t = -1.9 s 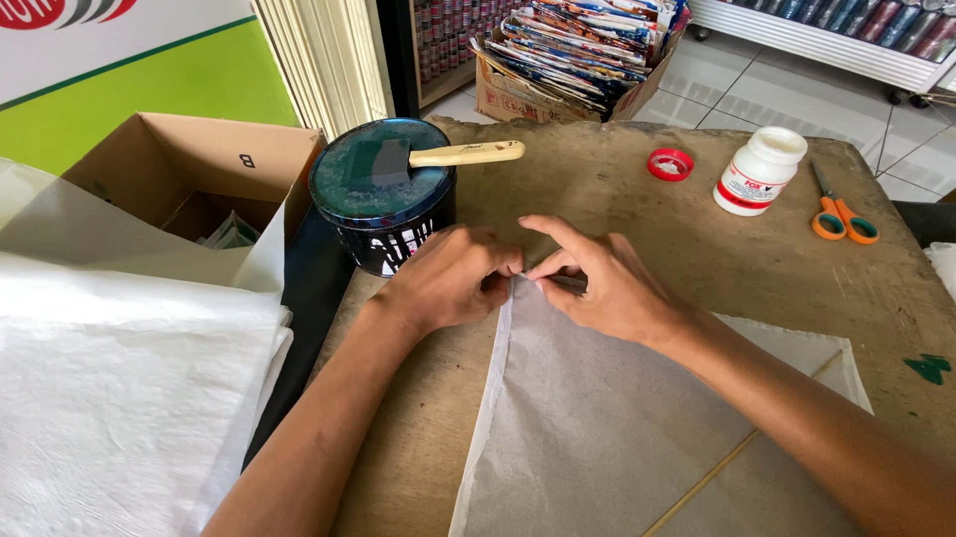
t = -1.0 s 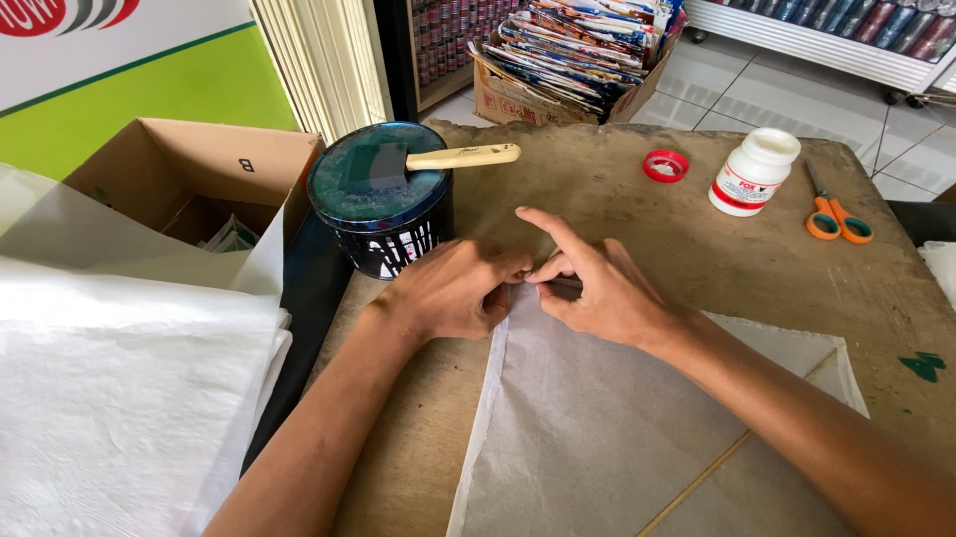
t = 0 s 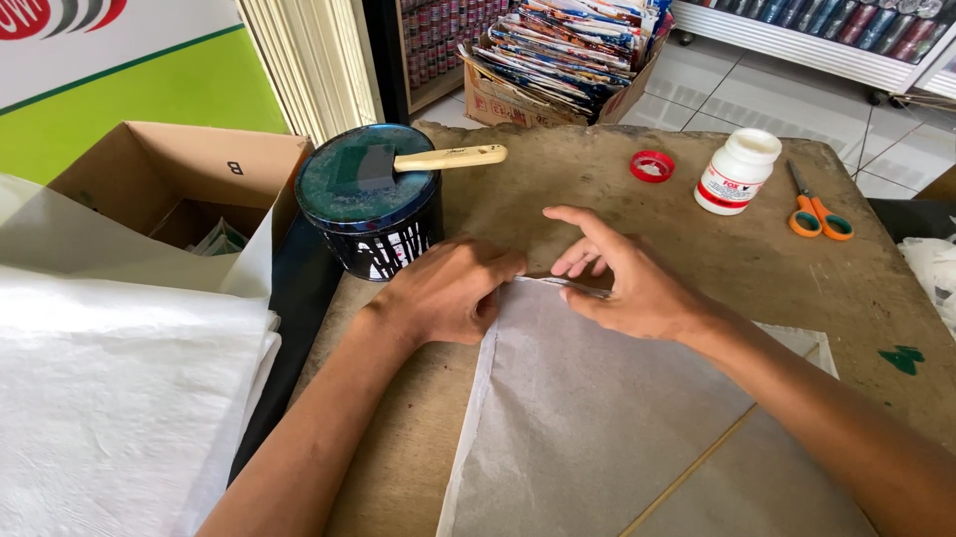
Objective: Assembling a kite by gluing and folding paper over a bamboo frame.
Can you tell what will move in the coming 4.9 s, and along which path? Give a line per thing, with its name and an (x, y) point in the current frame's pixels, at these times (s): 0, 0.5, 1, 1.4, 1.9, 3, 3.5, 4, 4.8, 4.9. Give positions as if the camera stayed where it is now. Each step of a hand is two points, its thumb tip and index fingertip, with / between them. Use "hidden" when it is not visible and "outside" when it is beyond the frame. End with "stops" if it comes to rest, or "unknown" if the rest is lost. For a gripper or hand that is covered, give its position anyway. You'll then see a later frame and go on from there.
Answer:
left hand: (486, 295)/(506, 290) (540, 282)/(535, 281) (538, 281)/(537, 281) (534, 278)/(534, 280) (537, 276)/(527, 284) (534, 287)/(527, 292) (528, 296)/(523, 296) (530, 301)/(526, 305) (505, 292)/(535, 289) (506, 294)/(537, 287)
right hand: (569, 296)/(547, 214) (595, 282)/(567, 214) (573, 288)/(551, 224) (575, 292)/(551, 226) (565, 289)/(545, 228) (573, 292)/(539, 249) (579, 294)/(540, 256) (579, 296)/(541, 253) (589, 298)/(556, 231) (588, 301)/(556, 232)

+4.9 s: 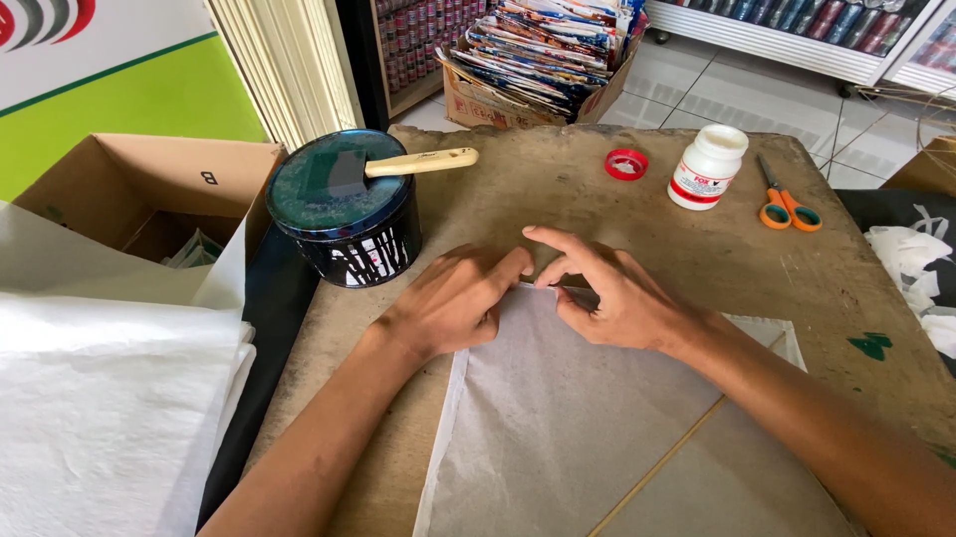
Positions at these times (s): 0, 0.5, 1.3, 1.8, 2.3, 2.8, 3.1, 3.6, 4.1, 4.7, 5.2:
white paper kite with bamboo frame: (624, 427) (624, 426) (641, 429) (644, 421) (642, 423) (639, 423) (639, 423) (639, 424) (647, 426) stops
left hand: (481, 296)/(511, 288) (462, 281)/(495, 273) (562, 289)/(554, 271) (581, 286)/(579, 280) (578, 285)/(576, 281) (582, 285)/(577, 278) (580, 281)/(578, 280) (579, 285)/(582, 283) (567, 288)/(580, 290) (565, 291)/(563, 307) (564, 299)/(558, 311)
right hand: (562, 300)/(526, 232) (557, 303)/(512, 241) (637, 292)/(620, 217) (635, 296)/(619, 222) (646, 304)/(610, 236) (647, 307)/(606, 245) (631, 306)/(611, 242) (618, 312)/(605, 246) (619, 309)/(608, 249) (622, 308)/(610, 256) (623, 307)/(610, 258)

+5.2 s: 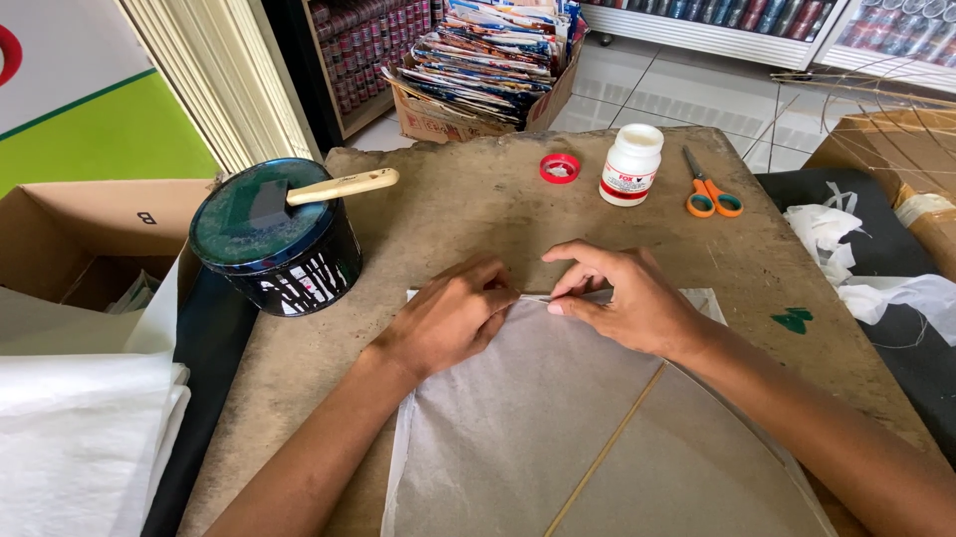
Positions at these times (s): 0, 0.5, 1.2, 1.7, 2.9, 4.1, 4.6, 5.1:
left hand: (499, 307)/(494, 319) (494, 312)/(488, 329) (460, 290)/(495, 289) (465, 298)/(496, 301) (540, 312)/(539, 290) (602, 299)/(596, 305) (590, 312)/(592, 316) (573, 318)/(583, 319)
right hand: (557, 309)/(539, 263) (558, 309)/(540, 264) (560, 314)/(540, 265) (559, 312)/(540, 263) (622, 291)/(584, 221) (641, 305)/(616, 255) (644, 304)/(617, 263) (650, 305)/(622, 264)

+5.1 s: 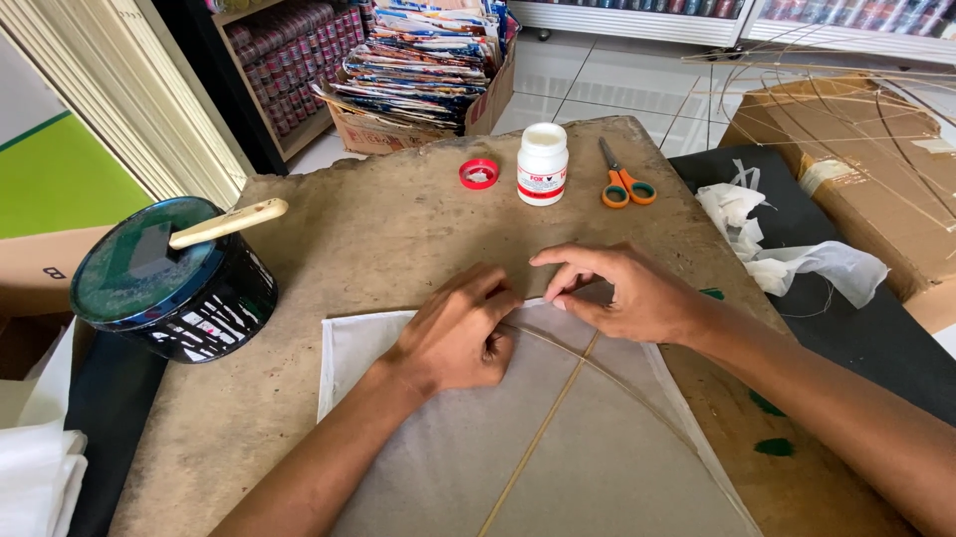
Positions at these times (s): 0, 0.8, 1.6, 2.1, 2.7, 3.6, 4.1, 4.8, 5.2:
left hand: (489, 327)/(500, 326) (495, 336)/(512, 328) (561, 302)/(560, 292) (561, 303)/(564, 303) (562, 305)/(566, 309) (564, 305)/(578, 307) (562, 306)/(578, 309) (558, 308)/(573, 314) (553, 326)/(562, 327)
right hand: (563, 304)/(530, 266) (567, 305)/(530, 262) (602, 297)/(573, 248) (603, 297)/(574, 261) (627, 290)/(584, 258) (635, 291)/(595, 256) (635, 291)/(591, 260) (642, 292)/(590, 258) (648, 301)/(583, 258)

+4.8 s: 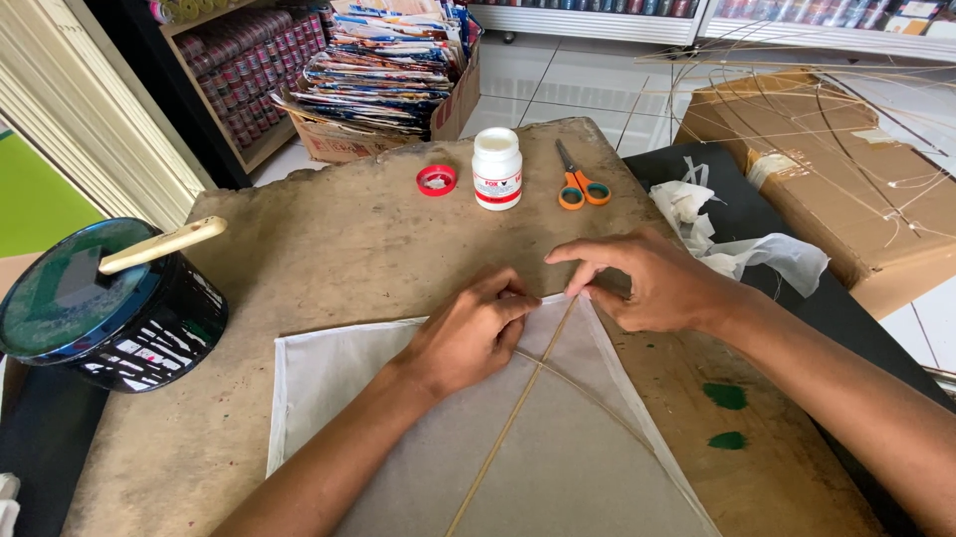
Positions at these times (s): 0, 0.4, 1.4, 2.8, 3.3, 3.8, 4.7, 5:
white paper kite with bamboo frame: (490, 431) (491, 434) (492, 440) (490, 435) (495, 439) (504, 444) (506, 446) (509, 452)
left hand: (516, 314)/(531, 319) (511, 333)/(520, 332) (446, 361)/(487, 321) (408, 370)/(445, 320) (492, 350)/(493, 320) (527, 350)/(538, 341) (563, 399)/(617, 396) (562, 344)/(567, 322)
right hand: (596, 294)/(542, 262) (603, 302)/(536, 262) (596, 319)/(507, 267) (607, 318)/(529, 266) (584, 300)/(552, 260) (582, 305)/(564, 283) (603, 269)/(562, 245) (605, 286)/(562, 252)

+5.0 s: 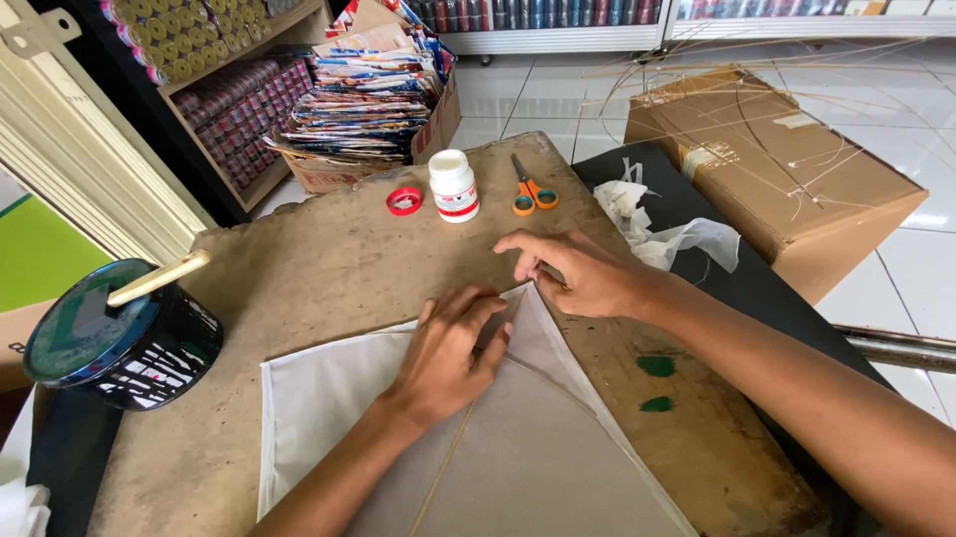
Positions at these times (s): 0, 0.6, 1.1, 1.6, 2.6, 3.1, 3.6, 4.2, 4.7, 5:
white paper kite with bamboo frame: (463, 430) (456, 436) (461, 423) (452, 441) (454, 427) (456, 424) (459, 418) (448, 408) (403, 366) (366, 318)
left hand: (504, 331)/(508, 311) (490, 339)/(503, 309) (411, 357)/(424, 319) (375, 359)/(391, 329) (460, 327)/(462, 319) (523, 304)/(513, 285) (533, 301)/(525, 293) (520, 281)/(517, 274) (436, 178)/(446, 161) (352, 37)/(366, 10)
right hand: (540, 278)/(498, 251) (555, 287)/(492, 267) (546, 299)/(482, 272) (526, 299)/(481, 275) (532, 284)/(504, 277) (545, 275)/(505, 233) (540, 291)/(507, 238) (523, 271)/(508, 219) (482, 230)/(461, 229) (422, 77)/(400, 53)

